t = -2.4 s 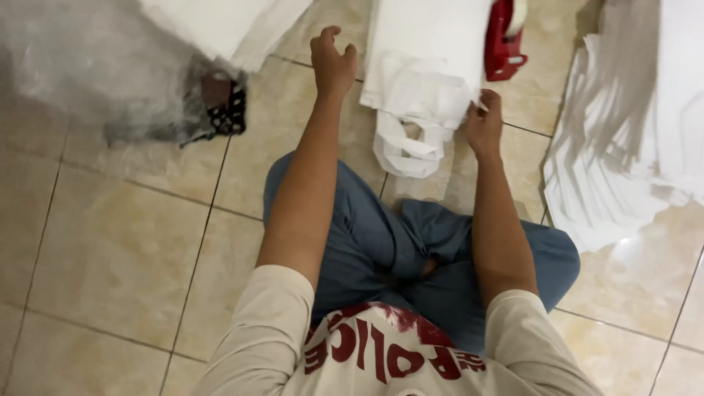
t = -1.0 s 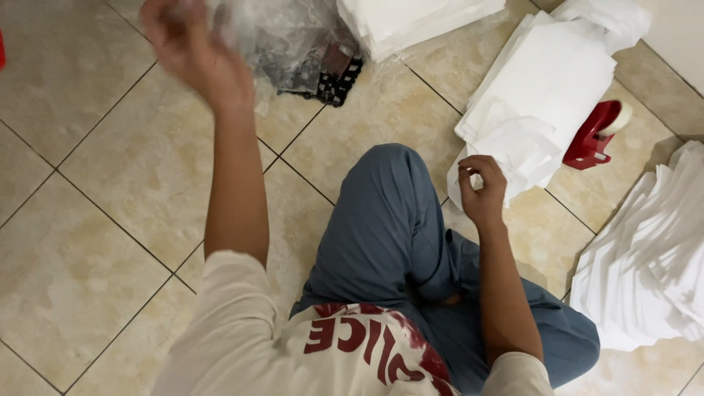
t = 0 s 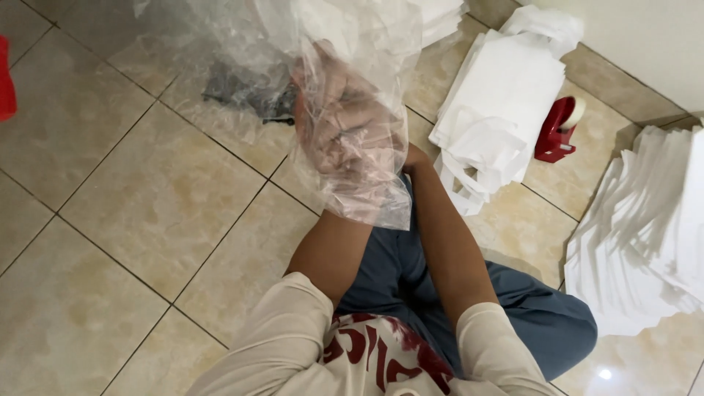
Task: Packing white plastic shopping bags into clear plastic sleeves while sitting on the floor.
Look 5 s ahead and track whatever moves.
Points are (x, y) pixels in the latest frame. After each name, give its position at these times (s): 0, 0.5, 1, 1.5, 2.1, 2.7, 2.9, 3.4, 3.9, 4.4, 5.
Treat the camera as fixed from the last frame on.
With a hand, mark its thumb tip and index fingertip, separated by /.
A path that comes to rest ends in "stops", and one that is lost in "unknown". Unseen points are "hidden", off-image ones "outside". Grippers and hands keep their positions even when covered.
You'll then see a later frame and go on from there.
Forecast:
clear plastic sleeve: (354, 121) (508, 113) (582, 138) (556, 127) (541, 120) (535, 117) (531, 115) (520, 101) (522, 114) (527, 126) (523, 132)
left hand: (284, 69)/(276, 75) (367, 39)/(362, 38) (522, 112)/(518, 93) (518, 168)/(525, 153) (507, 140)/(527, 131) (515, 140)/(519, 123) (517, 142)/(529, 122) (482, 105)/(474, 102) (509, 131)/(488, 136) (508, 169)/(508, 169) (484, 172)/(483, 167)
right hand: (401, 123)/(391, 108) (610, 144)/(615, 127) (617, 179)/(609, 182) (537, 167)/(543, 166) (553, 170)/(555, 166) (554, 177)/(567, 162) (555, 183)/(567, 163) (537, 166)/(536, 149) (536, 182)/(572, 148) (525, 181)/(537, 162) (531, 180)/(527, 179)

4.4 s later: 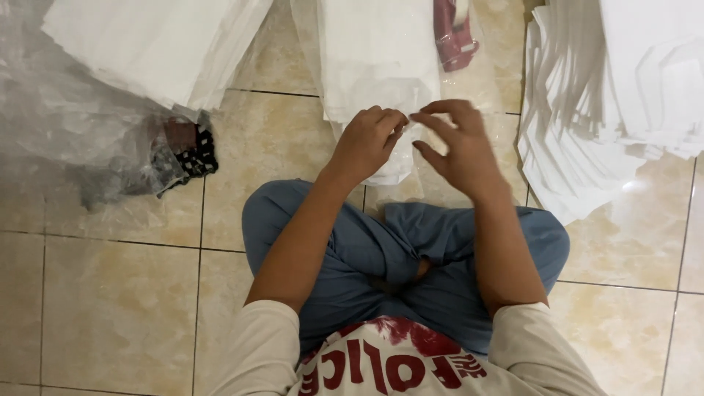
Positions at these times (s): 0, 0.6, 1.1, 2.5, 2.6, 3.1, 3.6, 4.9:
clear plastic sleeve: (391, 77) (396, 79) (400, 87) (377, 84) (370, 79) (362, 63) (366, 60) (340, 67)
left hand: (400, 131)/(399, 132) (382, 140)/(379, 135) (390, 126)/(388, 126) (231, 37)/(251, 50) (229, 37)/(252, 43) (242, 31)/(248, 20) (227, 21)/(248, 16) (359, 129)/(357, 128)
right hand: (418, 140)/(417, 117) (429, 129)/(423, 132) (440, 129)/(439, 132) (445, 136)/(447, 138) (444, 133)/(445, 136) (437, 125)/(436, 130) (443, 105)/(444, 112) (418, 118)/(420, 99)

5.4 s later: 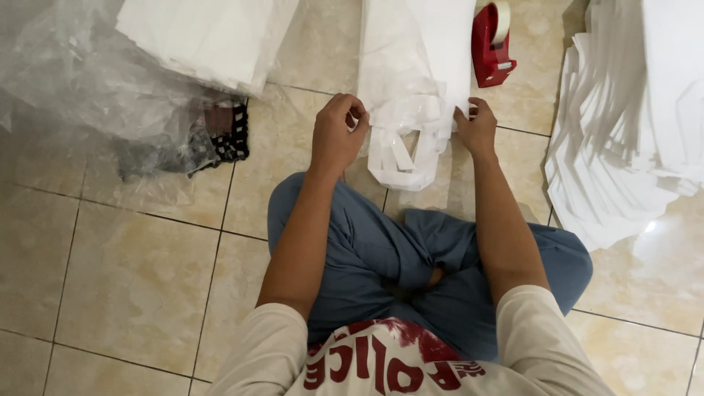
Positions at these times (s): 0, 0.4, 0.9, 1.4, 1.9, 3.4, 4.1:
clear plastic sleeve: (368, 66) (369, 64) (367, 64) (353, 57) (349, 54) (368, 76) (368, 87)
white shopping bag: (418, 53) (422, 58) (428, 64) (522, 43) (524, 67) (449, 148) (455, 154)
left hand: (366, 116)/(363, 116) (367, 113)/(365, 113) (366, 109)/(362, 108) (344, 93)/(341, 97) (351, 83)/(348, 88) (412, 122)/(405, 124) (405, 142)/(401, 141)
right hand: (458, 109)/(471, 100) (469, 106)/(478, 100) (464, 109)/(468, 92) (519, 101)/(540, 75) (508, 118)/(531, 93) (377, 169)/(382, 187) (468, 133)/(468, 118)

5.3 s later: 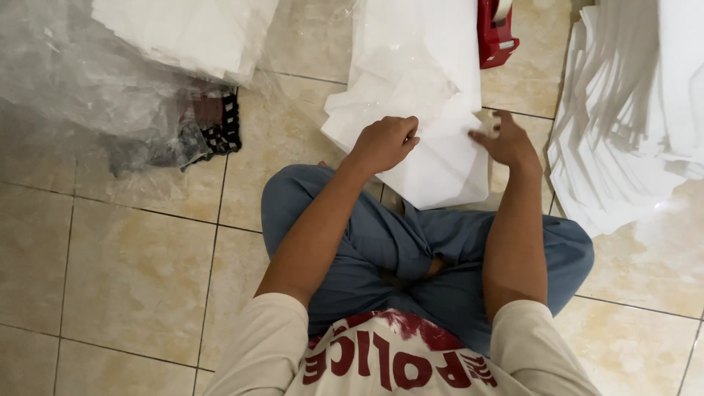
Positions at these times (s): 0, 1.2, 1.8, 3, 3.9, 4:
clear plastic sleeve: (368, 77) (370, 84) (368, 95) stops
white shopping bag: (412, 137) (384, 87) (372, 80) (364, 87) stops
white shopping bag: (429, 44) (429, 44) (429, 44) (440, 49) stops
left hand: (411, 141)/(408, 143) (441, 163)/(447, 154) (434, 194)/(425, 193) (362, 155)/(350, 157) (366, 157)/(358, 160) (366, 158)/(358, 161)
right hand: (470, 134)/(494, 115) (430, 136)/(432, 122) (406, 110)/(431, 99) (464, 101)/(477, 92) (493, 73)/(498, 82) (500, 70)/(503, 77)

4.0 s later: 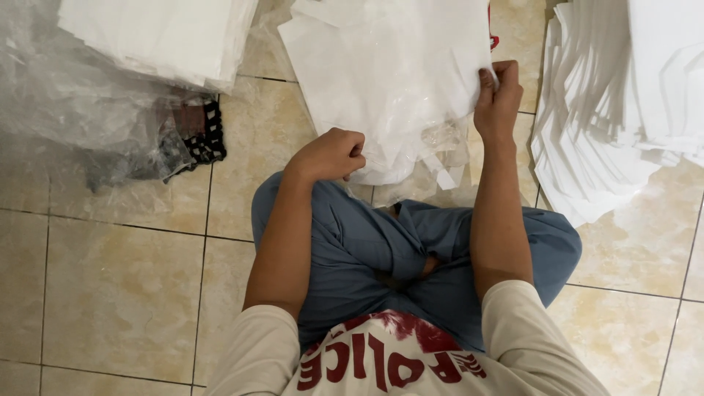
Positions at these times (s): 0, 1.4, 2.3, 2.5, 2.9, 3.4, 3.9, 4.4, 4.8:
clear plastic sleeve: (357, 99) (314, 56) (314, 56) (314, 56) (314, 56) (314, 56) (380, 98) (394, 109) (392, 115)
white shopping bag: (438, 55) (525, 66) (471, 125) (466, 146) (475, 234) (464, 255) (457, 259) (453, 252) (458, 235)
left hand: (359, 161)/(352, 165) (410, 167)/(412, 116) (351, 125)/(353, 95) (360, 127)/(368, 115) (393, 165)/(411, 154) (404, 178)/(413, 164) (381, 160)/(385, 150) (380, 135)/(389, 141) (380, 170)/(390, 149)
right hand: (487, 69)/(490, 76) (548, 99)/(590, 67) (571, 176)/(575, 140) (546, 197)/(560, 166) (607, 249)/(595, 187) (478, 214)/(470, 189) (480, 218)/(459, 202) (482, 212)/(464, 195) (490, 194)/(484, 175)

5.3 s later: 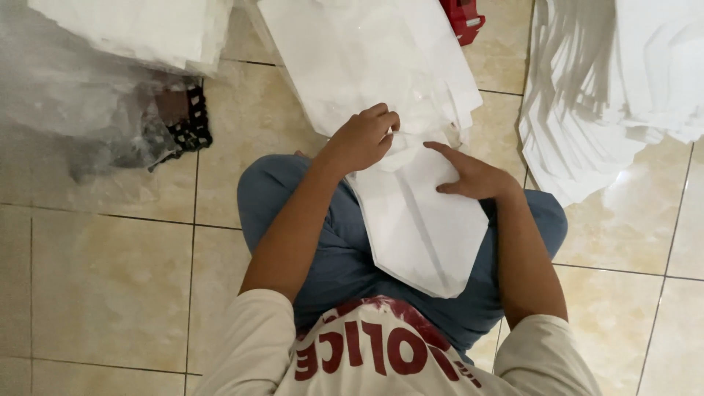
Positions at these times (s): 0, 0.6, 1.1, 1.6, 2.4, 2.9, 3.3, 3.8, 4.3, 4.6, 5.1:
clear plastic sleeve: (357, 72) (364, 75) (344, 69) (336, 71) (315, 14) outside outside outside (162, 2) (169, 5) outside
white shopping bag: (416, 198) (388, 128) (378, 111) (365, 97) (360, 80) (354, 80) (361, 84) (356, 82) (357, 85) (349, 82) (347, 67)
left hand: (387, 138)/(393, 135) (400, 146)/(405, 142) (401, 146)/(407, 143) (408, 150)/(412, 147) (413, 160)/(417, 162) (410, 157)/(405, 157) (404, 148)/(403, 146) (400, 144)/(401, 143) (397, 150)/(397, 145) (398, 152)/(398, 150) (398, 159)/(396, 157)
right hand: (434, 188)/(428, 145) (412, 132)/(408, 112) (378, 152)/(379, 125) (365, 133)/(358, 101) (340, 98)/(352, 81) (319, 50)/(310, 36) (306, 53)/(302, 30) (302, 55)/outside (310, 64)/(306, 30) (296, 84)/(300, 55) (282, 63)/(288, 25)

